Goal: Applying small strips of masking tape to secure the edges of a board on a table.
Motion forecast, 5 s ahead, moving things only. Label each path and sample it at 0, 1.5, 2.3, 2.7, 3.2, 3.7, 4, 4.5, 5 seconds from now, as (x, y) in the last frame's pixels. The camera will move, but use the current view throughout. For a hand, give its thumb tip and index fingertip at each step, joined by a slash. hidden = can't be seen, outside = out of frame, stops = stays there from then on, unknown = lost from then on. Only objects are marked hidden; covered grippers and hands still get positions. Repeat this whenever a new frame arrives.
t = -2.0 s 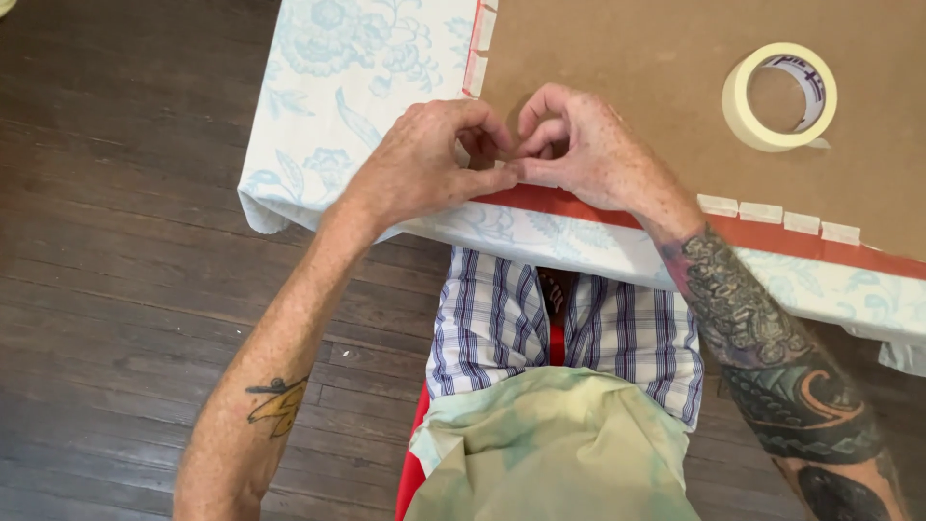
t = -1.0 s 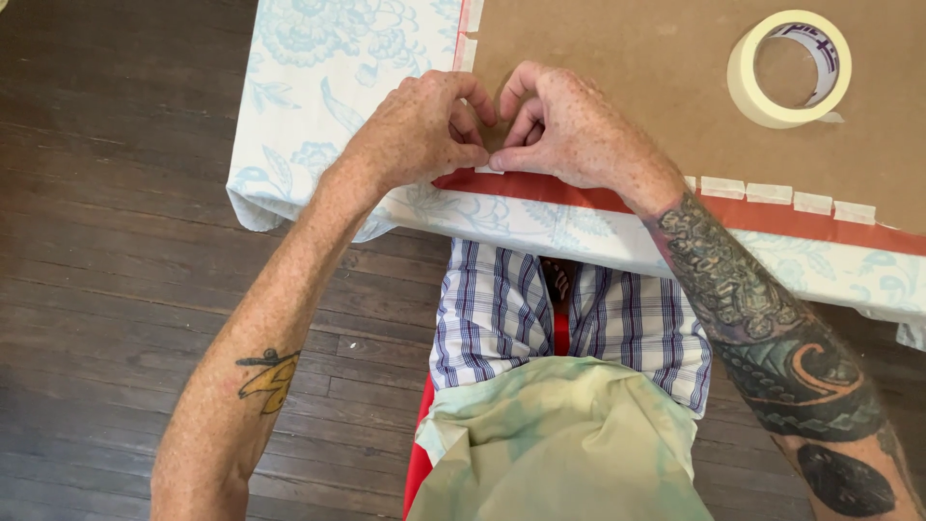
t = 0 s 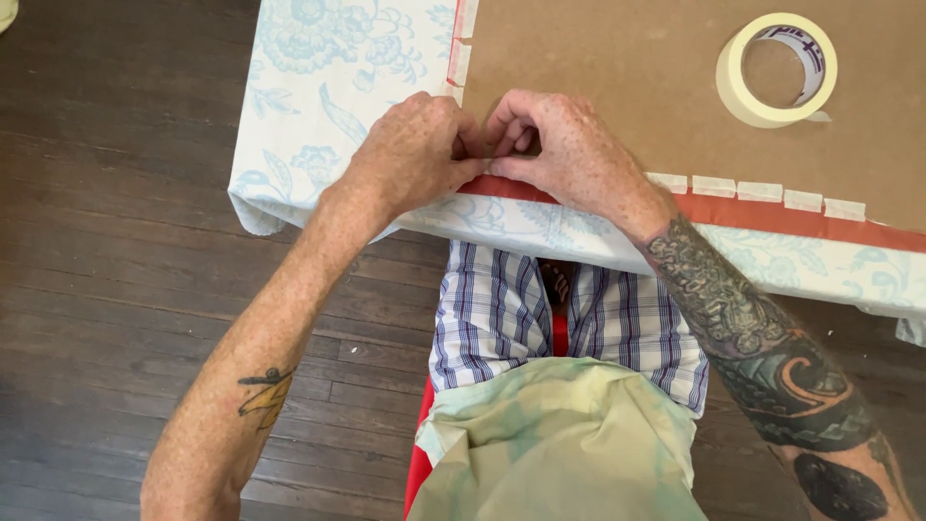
left hand: (491, 166)/(474, 170) (472, 165)/(478, 139) (475, 163)/(475, 127) (464, 156)/(472, 128) (465, 169)/(444, 136) (458, 157)/(467, 114) (428, 141)/(456, 148) (677, 163)/(703, 109) (820, 136)/(843, 125)
right hand: (490, 170)/(494, 152) (485, 168)/(498, 170) (482, 161)/(504, 169) (483, 169)/(498, 157) (490, 167)/(505, 139) (503, 144)/(505, 133) (616, 182)/(611, 170) (829, 165)/(869, 114) (872, 159)/(901, 122)

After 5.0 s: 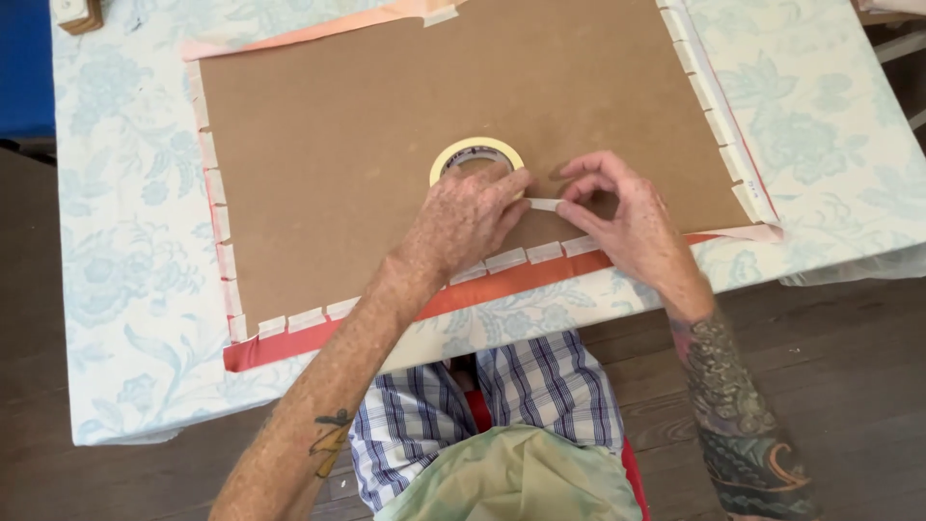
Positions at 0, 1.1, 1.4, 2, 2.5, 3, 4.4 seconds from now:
roll of masking tape: (476, 174) (484, 157) (482, 175) stops
small strip of masking tape: (544, 204) (541, 201) (406, 280) (99, 361) (86, 350) (95, 346) (138, 356)
left hand: (519, 202)/(527, 190) (555, 201)/(536, 129) (281, 372)/(264, 371) (228, 388)/(215, 388) (228, 380)/(213, 381) (223, 376)/(220, 375) (232, 372)/(229, 373)
right hand: (555, 210)/(558, 176) (550, 212)/(549, 188) (411, 285)/(397, 220) (209, 384)/(92, 371) (196, 379)/(78, 357) (205, 377)/(86, 352) (235, 356)/(122, 369)

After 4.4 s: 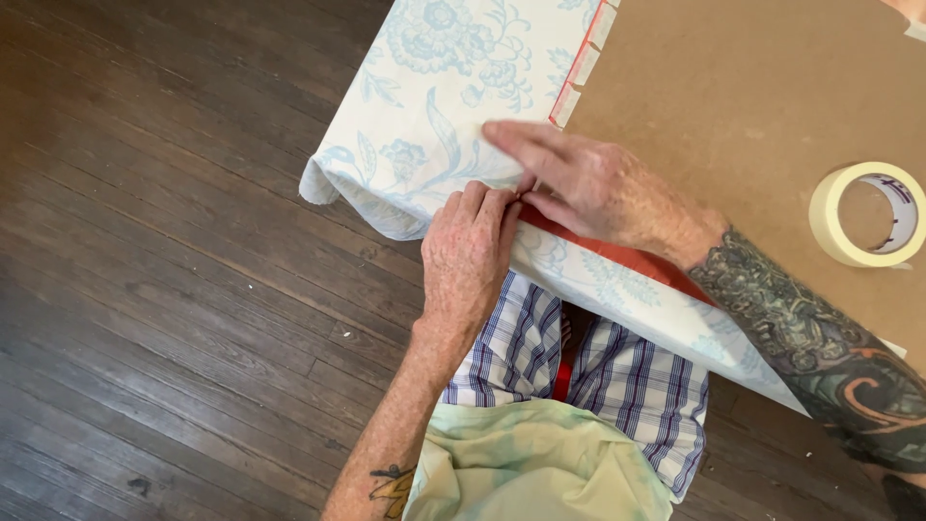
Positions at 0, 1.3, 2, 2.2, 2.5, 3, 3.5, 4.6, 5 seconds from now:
small strip of masking tape: (483, 127) (478, 134) (483, 96) (480, 94) (492, 98) (494, 97) (499, 81) (554, 95) (536, 87)
left hand: (517, 204)/(508, 203) (517, 205)/(492, 194) (512, 215)/(498, 193) (520, 212)/(501, 180) (519, 225)/(499, 189) (508, 214)/(503, 171) (526, 206)/(497, 158) (519, 194)/(508, 169) (516, 196)/(503, 170)
right hand: (530, 193)/(494, 132) (522, 202)/(499, 150) (523, 189)/(492, 103) (522, 188)/(490, 101) (522, 199)/(498, 102) (525, 195)/(503, 100) (522, 188)/(506, 88) (535, 204)/(559, 99) (523, 193)/(542, 91)

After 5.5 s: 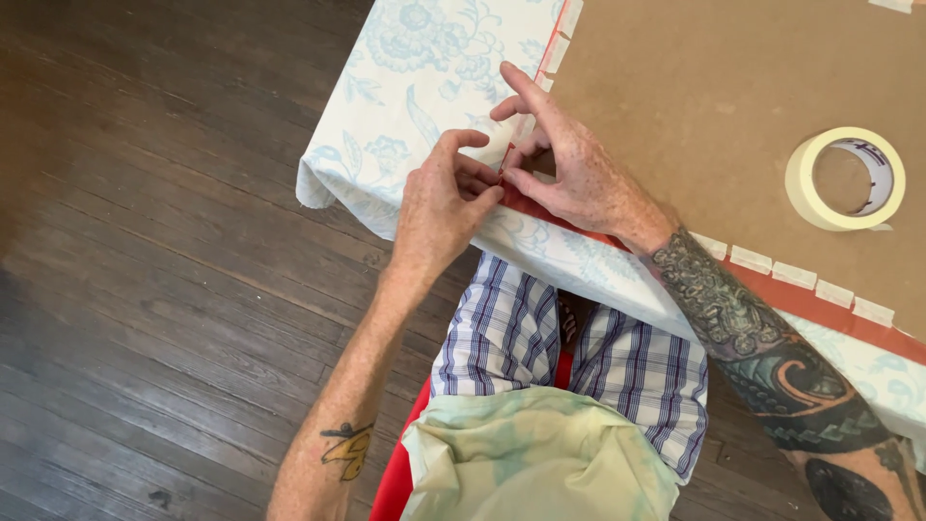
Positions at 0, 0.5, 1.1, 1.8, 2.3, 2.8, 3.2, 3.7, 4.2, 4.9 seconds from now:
small strip of masking tape: (502, 67) (520, 52) (531, 166) (519, 166) stops
left hand: (502, 193)/(489, 145) (499, 185)/(496, 155) (506, 185)/(514, 172) (508, 182)/(510, 165) (509, 182)/(505, 171) (508, 181)/(507, 169) (510, 181)/(507, 166) (508, 179)/(508, 165) (514, 177)/(507, 164) (506, 173)/(500, 155)
right hand: (506, 171)/(504, 68) (509, 165)/(522, 55) (535, 175)/(534, 164) (525, 182)/(535, 155) (516, 179)/(524, 154) (515, 178)/(521, 155) (510, 173)/(522, 153) (509, 175)/(522, 153) (507, 174)/(519, 150) (514, 182)/(507, 153)

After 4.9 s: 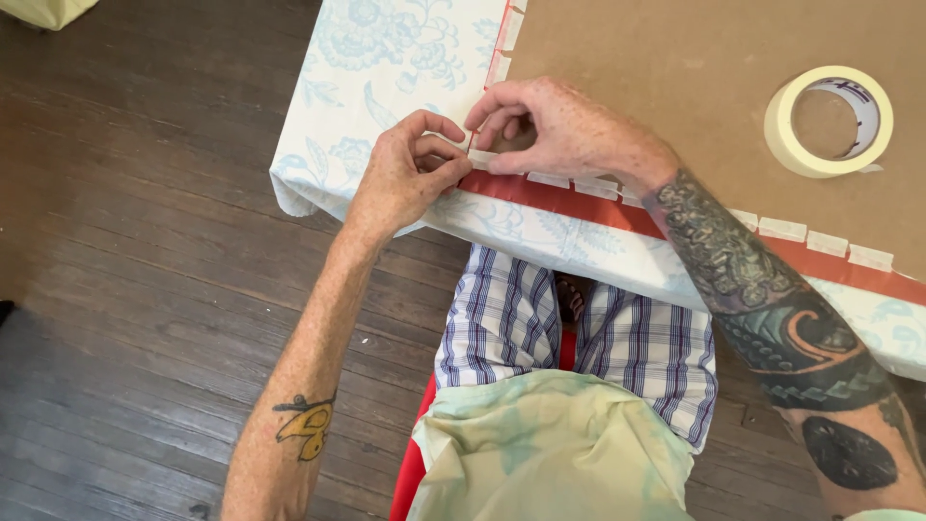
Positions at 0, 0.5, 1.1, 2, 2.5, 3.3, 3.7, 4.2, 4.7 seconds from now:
left hand: (470, 161)/(461, 144) (466, 165)/(459, 153) (466, 162)/(441, 154) (479, 163)/(456, 149) (468, 166)/(443, 146) (467, 163)/(442, 143) (463, 169)/(442, 145) (463, 172)/(471, 149) (477, 161)/(467, 143)
right hand: (477, 169)/(467, 141) (474, 171)/(473, 141) (469, 164)/(479, 166) (467, 160)/(485, 164) (471, 156)/(483, 165) (470, 158)/(485, 164) (483, 169)/(505, 165) stops

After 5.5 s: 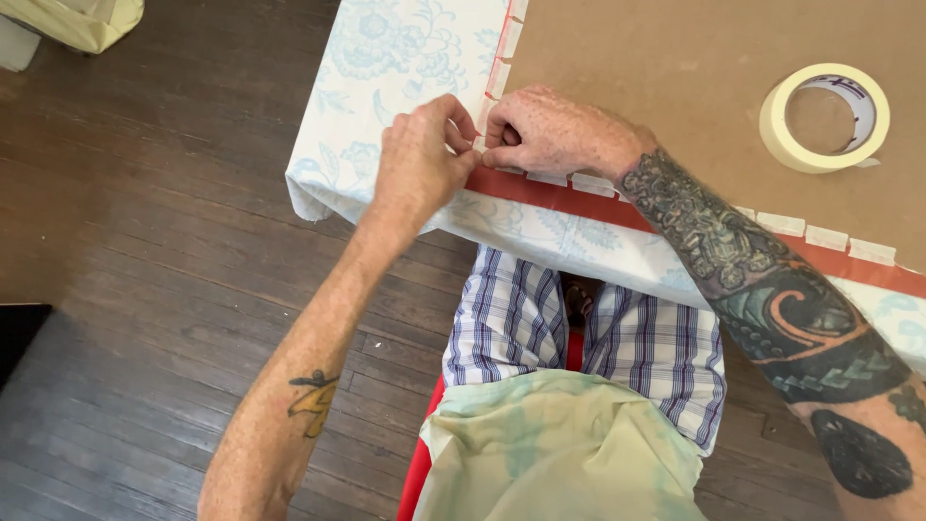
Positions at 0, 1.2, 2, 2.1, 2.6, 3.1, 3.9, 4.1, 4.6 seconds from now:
left hand: (472, 155)/(471, 139) (459, 158)/(474, 145) (469, 158)/(465, 121) (471, 158)/(458, 112) (476, 160)/(458, 126) (477, 168)/(447, 142) (468, 175)/(436, 158) (467, 174)/(439, 156) (465, 207)/(471, 193)
right hand: (474, 162)/(502, 161) (485, 169)/(499, 159) (488, 167)/(499, 154) (484, 167)/(498, 152) (484, 170)/(501, 157) (485, 177)/(512, 156) (499, 175)/(528, 159) (491, 175)/(529, 157) (489, 164)/(508, 172)

